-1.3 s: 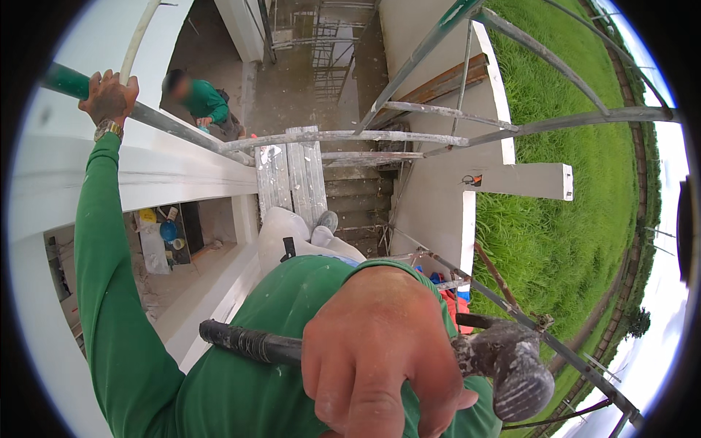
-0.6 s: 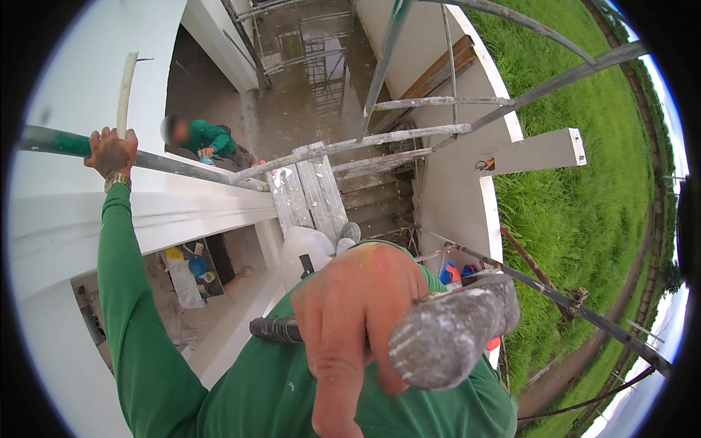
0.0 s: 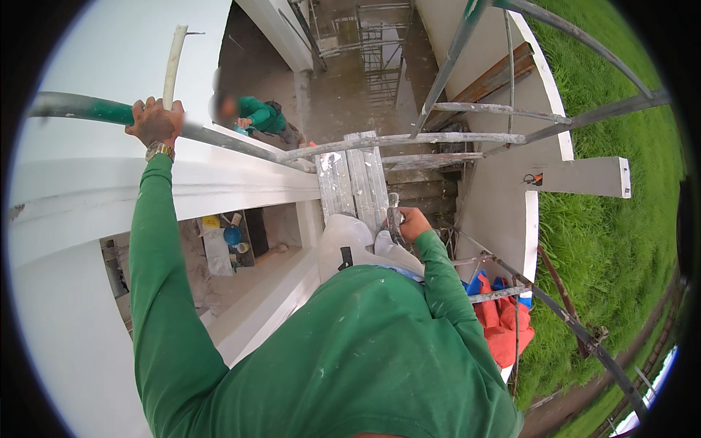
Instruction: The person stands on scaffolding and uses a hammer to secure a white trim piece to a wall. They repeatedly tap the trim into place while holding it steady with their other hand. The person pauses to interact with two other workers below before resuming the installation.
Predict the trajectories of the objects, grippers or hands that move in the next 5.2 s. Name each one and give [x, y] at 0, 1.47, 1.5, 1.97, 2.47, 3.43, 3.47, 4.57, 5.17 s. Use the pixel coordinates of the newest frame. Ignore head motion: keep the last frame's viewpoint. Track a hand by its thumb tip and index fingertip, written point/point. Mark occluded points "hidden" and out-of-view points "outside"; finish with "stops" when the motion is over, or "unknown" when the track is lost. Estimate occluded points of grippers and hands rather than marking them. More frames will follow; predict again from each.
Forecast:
claw hammer with black grip: [394, 218] [445, 249] [447, 249] [444, 236] [446, 246] [441, 247] [441, 246] [448, 240] [449, 245]
white trim strip with nail: [173, 68] [182, 65] [181, 66] [187, 58] [179, 66] [179, 66] [179, 66] [185, 59] [185, 59]
left hand: [171, 106]/[162, 108] [178, 106]/[168, 108] [179, 105]/[168, 106] [185, 96]/[174, 100] [178, 103]/[169, 104] [176, 105]/[166, 107] [176, 106]/[166, 108] [182, 100]/[172, 104] [183, 98]/[173, 102]
right hand: [390, 224]/[391, 218] [431, 248]/[439, 252] [431, 249]/[440, 252] [425, 236]/[435, 239] [428, 245]/[440, 244] [427, 245]/[436, 249] [427, 245]/[436, 249] [429, 240]/[439, 239] [430, 244]/[442, 242]

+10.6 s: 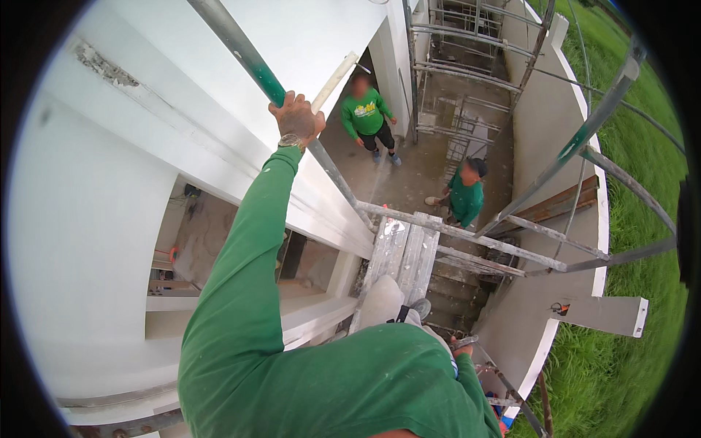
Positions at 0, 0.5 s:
claw hammer with black grip: [463, 343] [471, 302]
white trim strip with nail: [333, 83] [386, 150]
left hand: [318, 115]/[308, 111] [375, 177]/[367, 175]
right hand: [449, 338]/[459, 341] [462, 293]/[464, 293]

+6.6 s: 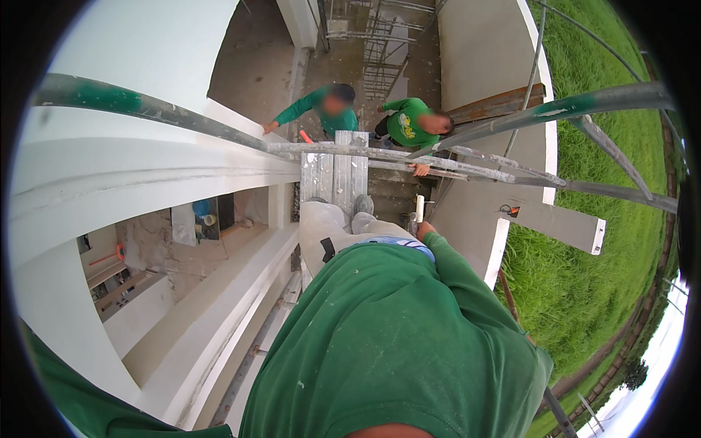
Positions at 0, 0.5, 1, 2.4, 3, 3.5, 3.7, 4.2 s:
claw hammer with black grip: [414, 222] [413, 222] [419, 219] [413, 241] [405, 267] [396, 293] [398, 284] [403, 259]
white trim strip with nail: [421, 209] [419, 210] [422, 207] [425, 230] [422, 256] [406, 291] [409, 279] [417, 249]
right hand: [417, 228]/[416, 226] [416, 228]/[415, 226] [413, 226]/[417, 223] [413, 249]/[414, 246] [397, 266]/[394, 265] [385, 294]/[386, 294] [387, 283]/[389, 283] [401, 263]/[401, 261]

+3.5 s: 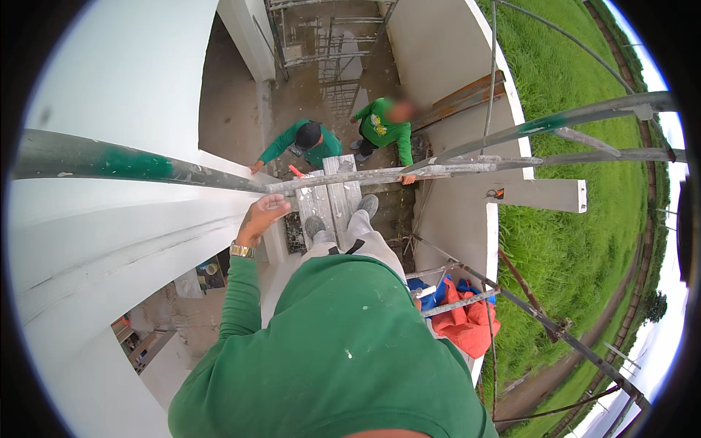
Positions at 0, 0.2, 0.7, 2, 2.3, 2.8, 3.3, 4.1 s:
claw hammer with black grip: [416, 296] [417, 287] [418, 264] [421, 269] stops
white trim strip with nail: [425, 291] [426, 280] [428, 251] [432, 261] stops
left hand: [288, 205]/[281, 199] [231, 197]/[201, 199] [200, 157]/[198, 163] [200, 159]/[199, 163] [200, 158]/[199, 163] [201, 157]/[199, 162] [201, 157]/[200, 161] [208, 154]/[206, 160]
right hand: [407, 299]/[407, 299] [407, 288]/[409, 288] [417, 268]/[416, 266] [418, 273]/[418, 272] stops

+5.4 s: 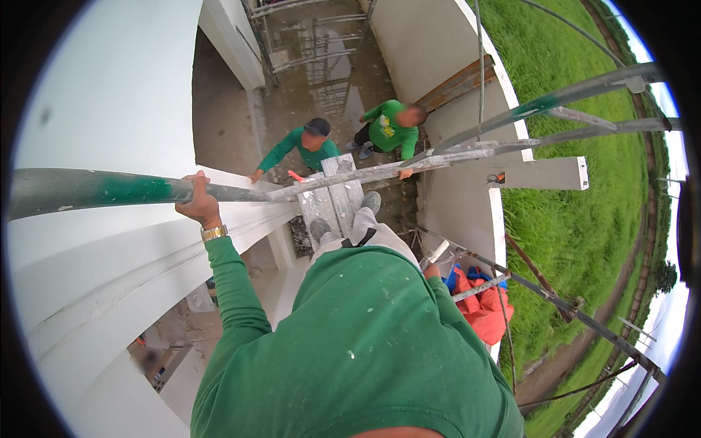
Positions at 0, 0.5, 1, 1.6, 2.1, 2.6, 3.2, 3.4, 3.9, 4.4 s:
claw hammer with black grip: [427, 262] [431, 249] [413, 223] [424, 231] [420, 232] [421, 234] [426, 242] [428, 244] [428, 240] [429, 252]
white trim strip with nail: [437, 253] [440, 240] [413, 211] [430, 223] [426, 219] [427, 221] [434, 230] [436, 233] [435, 230] [437, 245]
left hand: [199, 172]/[199, 177] [206, 195]/[195, 191] unknown
right hand: [425, 265]/[425, 264] [421, 249]/[421, 249] [413, 230]/[413, 228] [417, 243]/[415, 241] [421, 239]/[421, 236] [425, 243]/[425, 239] [426, 248]/[426, 247] [428, 251]/[428, 250] [426, 251]/[426, 247] [425, 260]/[425, 258]

